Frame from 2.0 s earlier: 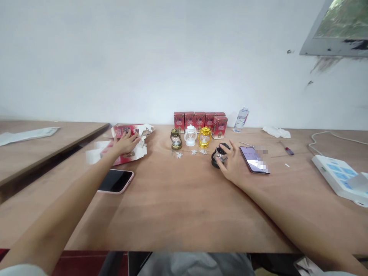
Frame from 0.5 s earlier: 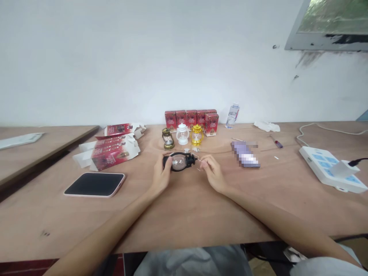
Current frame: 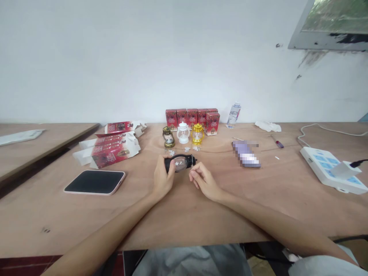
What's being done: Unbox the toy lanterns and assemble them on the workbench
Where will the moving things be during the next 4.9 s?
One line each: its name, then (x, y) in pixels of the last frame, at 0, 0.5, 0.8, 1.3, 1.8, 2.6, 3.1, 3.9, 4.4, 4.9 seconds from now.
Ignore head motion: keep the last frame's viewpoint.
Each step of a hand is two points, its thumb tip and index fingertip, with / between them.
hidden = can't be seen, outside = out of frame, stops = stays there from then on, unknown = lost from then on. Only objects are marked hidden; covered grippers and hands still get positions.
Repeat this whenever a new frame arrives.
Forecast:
black toy lantern: (180, 163) (180, 163) (177, 161) (180, 165) (181, 167) (170, 154) (173, 159) (176, 163) stops
left hand: (172, 160)/(171, 158) (174, 162)/(172, 159) (172, 159)/(171, 156) (172, 161)/(172, 159) (173, 158)/(174, 162) (163, 150)/(158, 152) (181, 164)/(173, 151) (182, 166)/(177, 156) (181, 167)/(178, 156) (183, 168)/(180, 159)
right hand: (192, 171)/(194, 176) (191, 171)/(193, 175) (196, 165)/(197, 170) (187, 179)/(190, 178) (197, 162)/(200, 164) (216, 145)/(215, 147) (207, 150)/(206, 149) (195, 156)/(194, 159) (212, 147)/(209, 146) (183, 167)/(181, 166)

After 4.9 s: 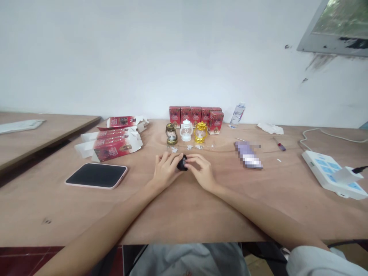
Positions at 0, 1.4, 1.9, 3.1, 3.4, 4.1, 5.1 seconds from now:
right hand: (187, 165)/(184, 164) (187, 168)/(184, 167) (193, 161)/(192, 161) (188, 160)/(187, 160) (186, 162)/(187, 162) stops

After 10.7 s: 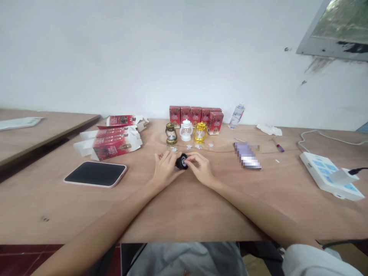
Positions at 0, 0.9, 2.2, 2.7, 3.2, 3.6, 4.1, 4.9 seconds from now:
black toy lantern: (179, 161) (180, 160) (174, 157) (178, 158) (179, 159) (179, 160) (181, 162) (210, 139)
left hand: (185, 163)/(181, 156) (185, 164)/(181, 155) (181, 162)/(190, 161) (185, 166)/(193, 167) (187, 165)/(195, 167) (187, 165)/(195, 167) (188, 168)/(197, 170) (195, 181)/(205, 175)
right hand: (187, 161)/(186, 163) (187, 162)/(187, 162) (184, 162)/(186, 164) (188, 165)/(190, 169) (205, 146)/(208, 145) (203, 143)/(206, 143) (206, 138)/(209, 139) (206, 135)/(209, 132)

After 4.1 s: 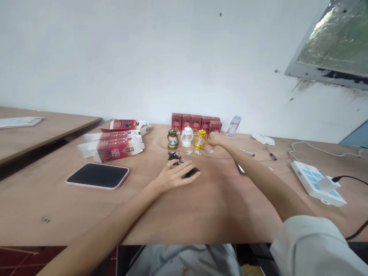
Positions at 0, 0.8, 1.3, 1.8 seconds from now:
black toy lantern: (183, 166) (210, 146) (210, 139) (211, 138)
left hand: (190, 172)/(199, 174) (196, 184)/(205, 179) (193, 184)/(198, 178) (193, 183)/(198, 178)
right hand: (206, 145)/(208, 146) (207, 142)/(209, 139) (207, 134)/(212, 132) (221, 128)/(219, 120)

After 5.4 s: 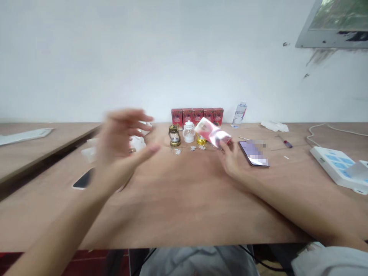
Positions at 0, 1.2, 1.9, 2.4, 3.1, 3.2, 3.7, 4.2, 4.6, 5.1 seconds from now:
red lantern box: (213, 133) (191, 161) (183, 157) (183, 157) (186, 158) (187, 158) (166, 148) (171, 158) (175, 166) (176, 166)
bronze toy lantern: hidden hidden hidden hidden hidden hidden (199, 152) (219, 154) (223, 156) (224, 156)
left hand: (156, 147)/(143, 121) (183, 165)/(179, 158) (172, 155)/(173, 153) (172, 156)/(172, 152) (175, 158)/(169, 150) (176, 159)/(170, 150) (155, 145)/(147, 140) unknown
right hand: (220, 142)/(225, 139) (213, 156)/(205, 150) (210, 158)/(202, 157) (205, 159)/(203, 157) (200, 168)/(200, 167) (202, 165)/(202, 166) (216, 151)/(216, 153) (225, 141)/(224, 140) (227, 148)/(228, 142) (197, 178)/(191, 168)

